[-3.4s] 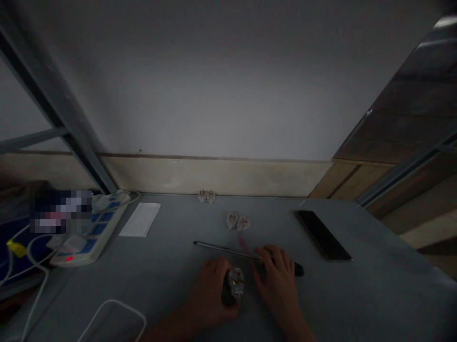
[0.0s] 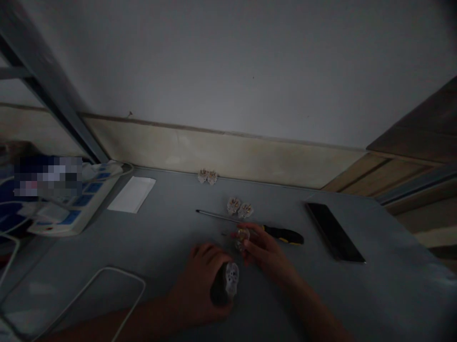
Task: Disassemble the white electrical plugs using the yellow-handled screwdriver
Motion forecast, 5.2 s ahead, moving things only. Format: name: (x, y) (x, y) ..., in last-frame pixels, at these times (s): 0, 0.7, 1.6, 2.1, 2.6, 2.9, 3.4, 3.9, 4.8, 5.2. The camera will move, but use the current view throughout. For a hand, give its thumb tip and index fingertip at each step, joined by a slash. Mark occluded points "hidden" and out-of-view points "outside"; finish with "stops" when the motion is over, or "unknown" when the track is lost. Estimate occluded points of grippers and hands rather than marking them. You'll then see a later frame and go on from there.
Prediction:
translucent white plug cover: (231, 279) (232, 289) stops
clear plug base: (235, 248) (228, 254) (227, 261) (225, 256) (222, 256) (224, 253) (216, 238) (217, 239) (221, 250) (217, 253)
brass plug pin: hidden hidden hidden hidden hidden (229, 250) (238, 236) (235, 237) stops
brass plug pin: hidden hidden hidden hidden hidden hidden (214, 239) (214, 240) (240, 245) (236, 240)
left hand: (225, 302)/(234, 267) (229, 269)/(229, 242) (227, 275)/(235, 249) (225, 271)/(230, 241) (222, 267)/(227, 238) (222, 267)/(228, 241) (217, 249)/(215, 227) (217, 251)/(216, 227) (221, 263)/(227, 238) (217, 263)/(219, 240)

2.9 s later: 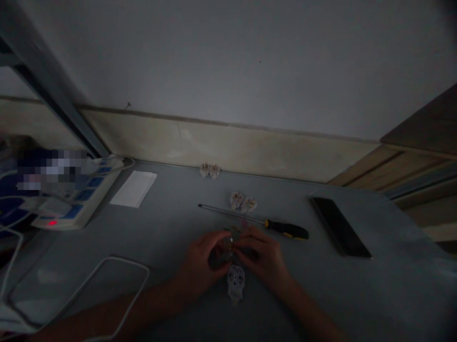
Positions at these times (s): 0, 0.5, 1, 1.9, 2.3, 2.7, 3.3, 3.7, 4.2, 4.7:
translucent white plug cover: (236, 283) (236, 283) (236, 283) (236, 283) (236, 283) (236, 283) (237, 285) (240, 288) (238, 261) (238, 261)
clear plug base: (227, 248) (219, 233) (220, 234) (224, 244) stops
brass plug pin: (233, 245) (241, 231) (238, 232) stops
brass plug pin: hidden (217, 234) (217, 235) (244, 240) (240, 235) (238, 237) stops
left hand: (225, 262)/(232, 236) (221, 244)/(218, 222) (221, 246)/(219, 222) (224, 257)/(230, 233) (220, 257)/(222, 235) (220, 254)/(226, 240) (240, 307)/(237, 276) (242, 320)/(235, 290) (237, 280)/(236, 267) (221, 265)/(224, 231)
right hand: (235, 247)/(233, 247) (247, 234)/(246, 233) (246, 235)/(240, 235) (249, 241)/(246, 239) (248, 235)/(246, 234) (243, 239)/(242, 239) (248, 232)/(245, 233) stops

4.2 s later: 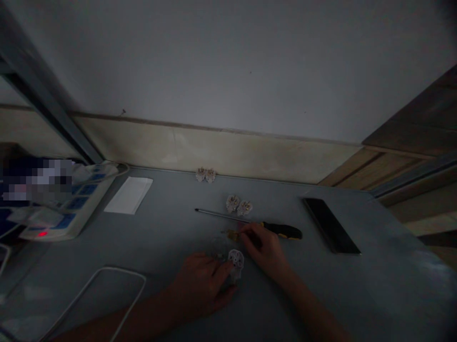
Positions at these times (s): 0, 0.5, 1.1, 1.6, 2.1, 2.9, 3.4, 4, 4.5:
clear plug base: (218, 248) (218, 248) (219, 251) (219, 242) (220, 241) (228, 250) (228, 253) (223, 241) (223, 240)
left hand: (235, 283)/(234, 270) (219, 269)/(221, 235) (215, 266)/(218, 242) (213, 255)/(217, 231) (214, 255)/(219, 230) (222, 265)/(227, 238) (220, 264)/(229, 240) (222, 258)/(221, 232) (221, 256)/(220, 231)
right hand: (244, 233)/(241, 235) (243, 235)/(241, 236) (238, 241)/(236, 240) (239, 240)/(236, 240) (238, 238)/(235, 237) (241, 244)/(238, 248) (240, 245)/(236, 249) (244, 234)/(236, 232) (241, 235)/(236, 236)

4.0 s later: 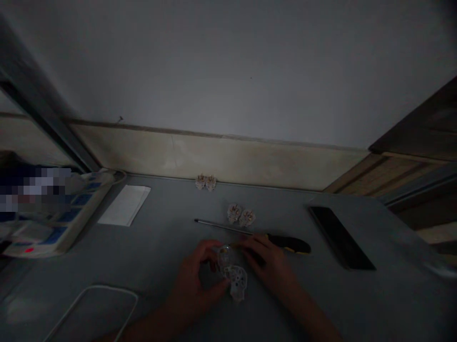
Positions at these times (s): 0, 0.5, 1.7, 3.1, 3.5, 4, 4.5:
left hand: (223, 278)/(221, 248) (221, 276)/(220, 246) (225, 281)/(227, 249) (225, 276)/(221, 244) (220, 267)/(216, 239) (224, 274)/(224, 244) (227, 278)/(227, 246)
right hand: (246, 248)/(238, 247) (244, 250)/(238, 252) (248, 257)/(241, 257) (246, 249)/(240, 245) (246, 249)/(242, 249) (249, 259)/(244, 261) (244, 266)/(235, 266)

